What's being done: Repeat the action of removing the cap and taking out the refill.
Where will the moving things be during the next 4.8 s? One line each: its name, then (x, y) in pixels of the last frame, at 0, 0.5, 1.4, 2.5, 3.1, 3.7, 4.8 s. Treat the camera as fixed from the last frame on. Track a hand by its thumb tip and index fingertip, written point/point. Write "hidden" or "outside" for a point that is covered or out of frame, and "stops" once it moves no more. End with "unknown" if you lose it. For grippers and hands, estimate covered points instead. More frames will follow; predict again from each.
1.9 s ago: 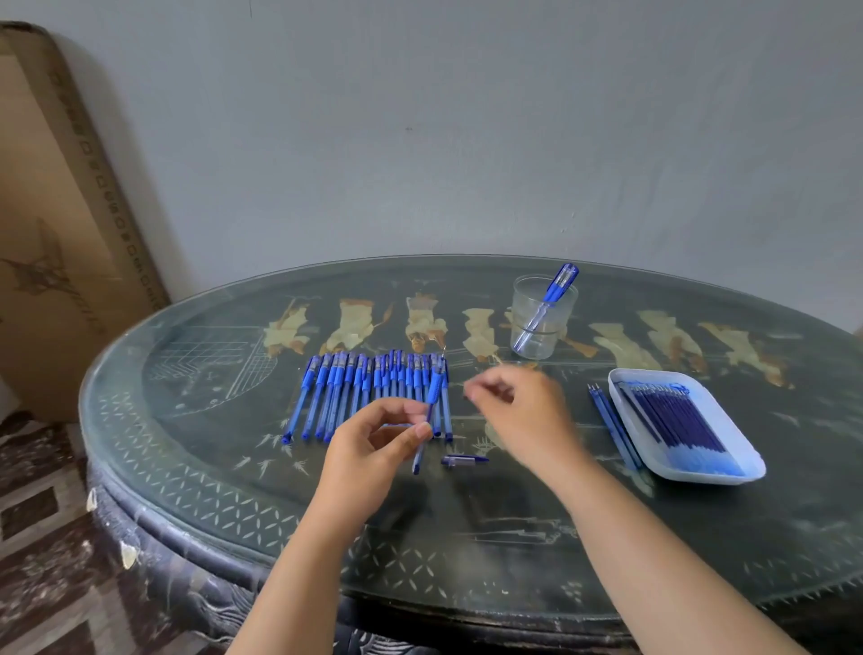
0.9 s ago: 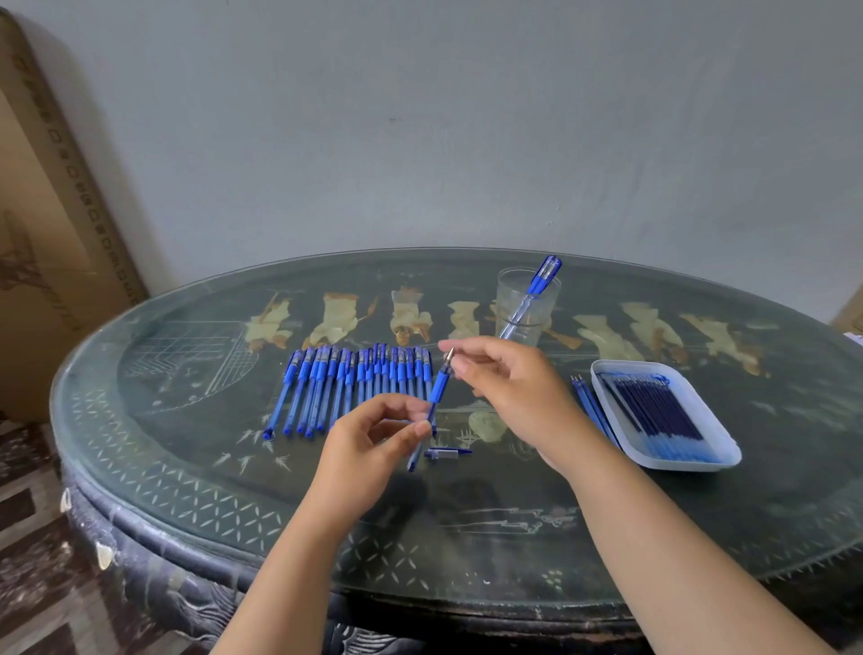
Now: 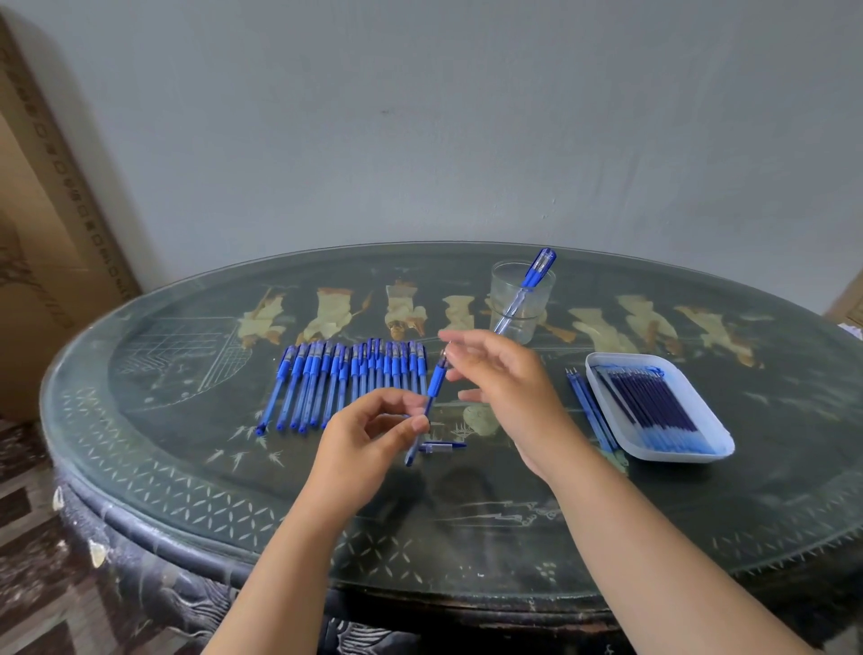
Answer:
blue gel pen barrel: (427, 408) (427, 409) (412, 404) (433, 415) (432, 412) (425, 411) (567, 237)
clear pen cap with blue clip: (441, 446) (441, 446) (441, 446) (468, 335) (446, 354) (433, 357) (608, 202)
silver pen tip cone: (445, 354) (450, 351) (428, 347) (451, 362) hidden hidden hidden
left hand: (423, 428)/(423, 411) (421, 428)/(423, 413) (405, 425)/(409, 409) (422, 435)/(427, 422) (422, 434)/(427, 422) (417, 434)/(422, 424) (389, 393)/(392, 385)
right hand: (444, 352)/(436, 340) (439, 353)/(449, 358) (446, 406)/(440, 393) (451, 349)/(461, 325) (433, 375)/(437, 354) (422, 376)/(428, 363) (586, 224)/(616, 192)

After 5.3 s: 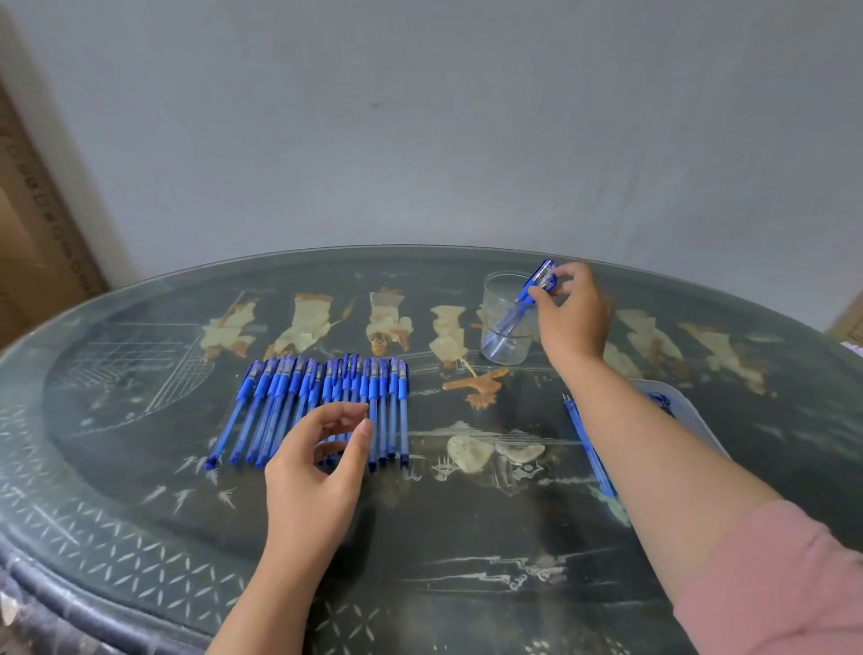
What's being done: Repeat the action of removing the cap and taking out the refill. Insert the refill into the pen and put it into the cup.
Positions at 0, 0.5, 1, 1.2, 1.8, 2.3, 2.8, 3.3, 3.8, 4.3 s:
blue gel pen barrel: (403, 415) (403, 415) (399, 405) (402, 405) (475, 457) (491, 488) (484, 491) stops
clear pen cap with blue clip: (403, 370) (403, 370) (401, 371) (401, 370) (419, 443) (445, 478) (452, 490) (450, 495) (454, 502) (458, 506)
left hand: (365, 426)/(368, 419) (364, 430)/(368, 418) (363, 433)/(367, 418) (361, 435)/(366, 420) (419, 466)/(415, 408) (449, 487)/(457, 461) (439, 465)/(438, 503) (436, 449)/(424, 512) (442, 452)/(427, 514) (455, 478)/(459, 486)
right hand: (537, 290)/(550, 282) (520, 340)/(527, 325) (404, 414)/(418, 416) (406, 418)/(413, 429) (515, 459)/(508, 458) (485, 485)/(476, 476) (499, 481)/(495, 491) (498, 480)/(486, 478) (504, 481)/(485, 479) (508, 481)/(488, 472)

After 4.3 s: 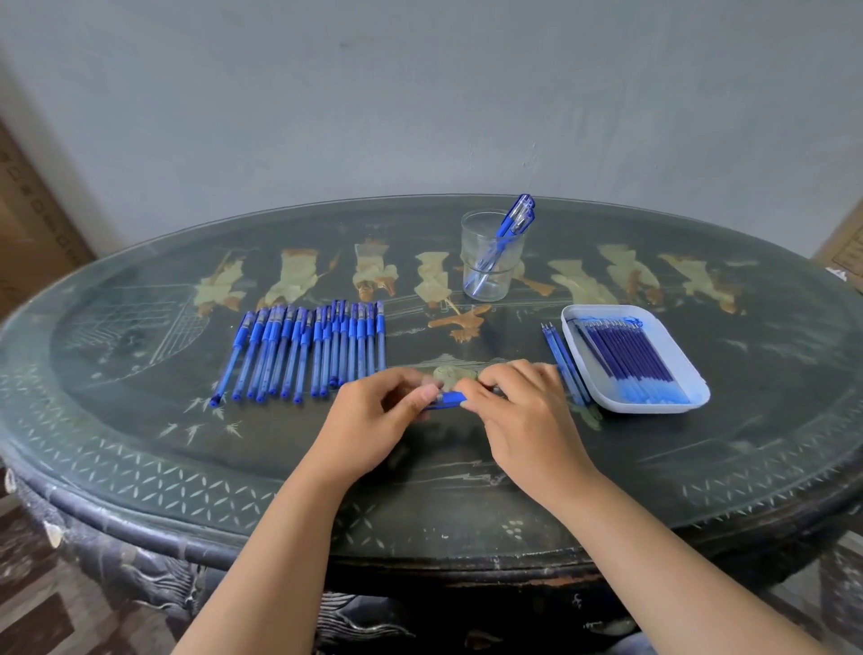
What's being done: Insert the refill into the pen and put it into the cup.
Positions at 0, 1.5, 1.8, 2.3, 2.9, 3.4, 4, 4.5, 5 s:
blue gel pen barrel: (454, 398) (460, 402) (475, 383) (471, 386) stops
left hand: (436, 393)/(441, 401) (429, 399)/(435, 409) (410, 394)/(419, 391) (436, 425)/(436, 394) (451, 387)/(443, 386) (453, 397)/(447, 370) (457, 400)/(442, 365) (453, 398)/(444, 374) (431, 382)/(435, 385)

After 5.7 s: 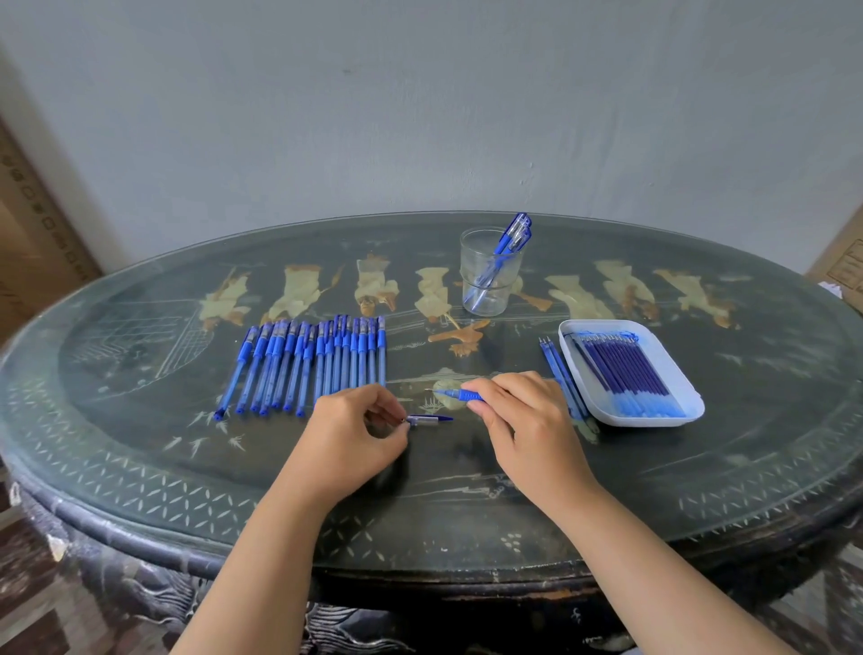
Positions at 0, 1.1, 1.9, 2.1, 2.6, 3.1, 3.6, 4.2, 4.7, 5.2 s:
blue gel pen barrel: (469, 396) (463, 389) (448, 392) (448, 392) (425, 388) (421, 384) (421, 384) (421, 385) (427, 393) (430, 394)
pale blue pen refill: hidden hidden (483, 316) (486, 307) (561, 255) (546, 364) (552, 383) stops
left hand: (405, 431)/(404, 423) (452, 416)/(437, 384) (444, 415)/(442, 394) (443, 416)/(441, 394) (424, 407)/(423, 386) (419, 404)/(416, 380) (420, 404)/(418, 380) (420, 406)/(418, 383) (425, 413)/(422, 390) (426, 414)/(424, 393)
right hand: (480, 399)/(471, 391) (454, 372)/(450, 353) (486, 299)/(478, 301) (486, 293)/(489, 289) (564, 250)/(564, 224) (543, 353)/(537, 337) (556, 358)/(540, 348) (558, 348)/(542, 328) (609, 374)/(601, 375) (614, 350)/(593, 350)

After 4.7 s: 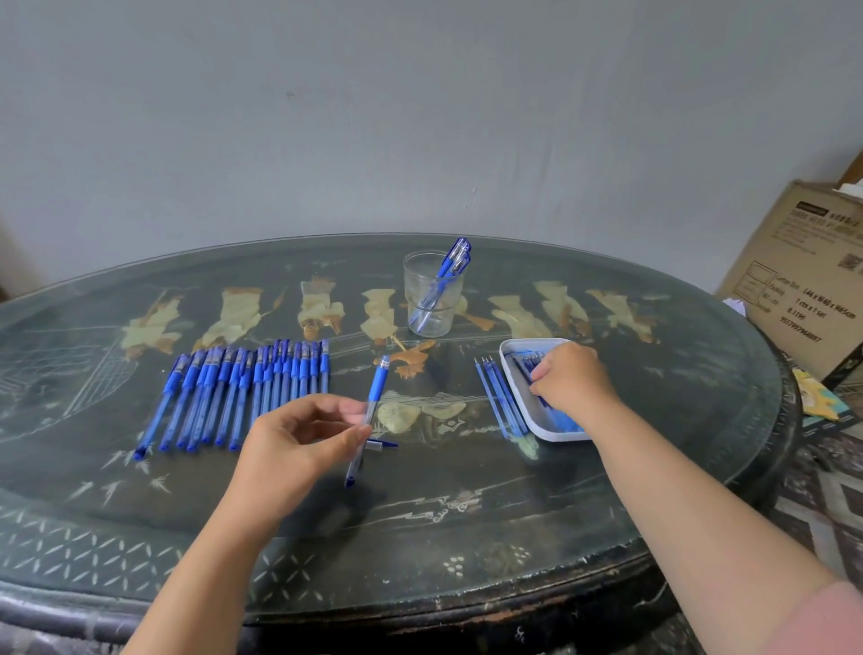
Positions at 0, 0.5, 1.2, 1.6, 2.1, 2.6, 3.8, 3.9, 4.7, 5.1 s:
blue gel pen barrel: (368, 419) (371, 420) (375, 427) (373, 430) (370, 431) (326, 425) (355, 439) (355, 440) (361, 437) (366, 437)
dark blue pen refill: hidden (533, 358) (436, 320) (436, 319) (407, 342) (346, 353) (388, 376) (389, 374) hidden hidden
left hand: (366, 440)/(363, 416) (367, 441)/(365, 419) (367, 452)/(367, 431) (365, 455)/(365, 436) (366, 451)/(366, 431) (325, 448)/(321, 424) (348, 463)/(348, 446) (348, 465)/(348, 446) (355, 460)/(355, 441) (360, 458)/(362, 437)
right hand: (547, 390)/(540, 391) (550, 367)/(531, 368) (425, 327)/(422, 322) (428, 329)/(424, 325) (394, 373)/(391, 373) (360, 438)/(355, 425) (404, 369)/(395, 360) (407, 364)/(399, 357) (383, 386)/(380, 384) (381, 381)/(397, 381)

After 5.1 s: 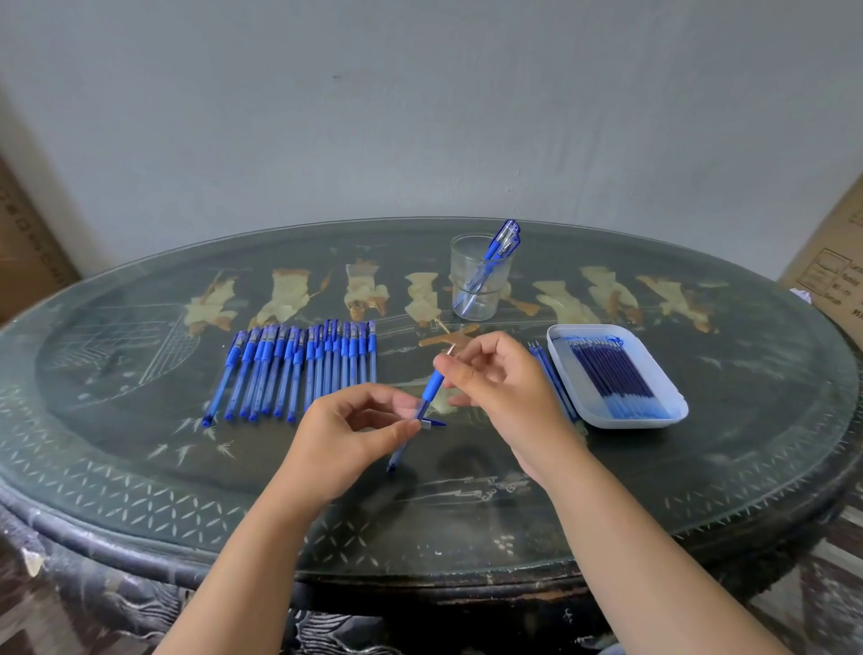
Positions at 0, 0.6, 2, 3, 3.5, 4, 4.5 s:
blue gel pen barrel: (419, 413) (415, 411) (406, 427) (417, 418) (419, 417) (468, 311) (493, 251)
clear pen cap with blue clip: (430, 423) (430, 423) (469, 342) (448, 357) (453, 359) (500, 257) (517, 204)
silver pen tip cone: (450, 351) (449, 353) (436, 365) hidden hidden hidden hidden
left hand: (413, 434)/(415, 414) (410, 433)/(410, 414) (398, 448)/(404, 430) (409, 437)/(415, 424) (414, 431)/(423, 415) (367, 389)/(365, 366) (344, 387)/(339, 366)
right hand: (436, 359)/(449, 360) (431, 363)/(439, 370) (466, 348)/(464, 340) (439, 370)/(448, 361) (440, 375)/(450, 369) (493, 285)/(520, 253) (518, 213)/(529, 202)

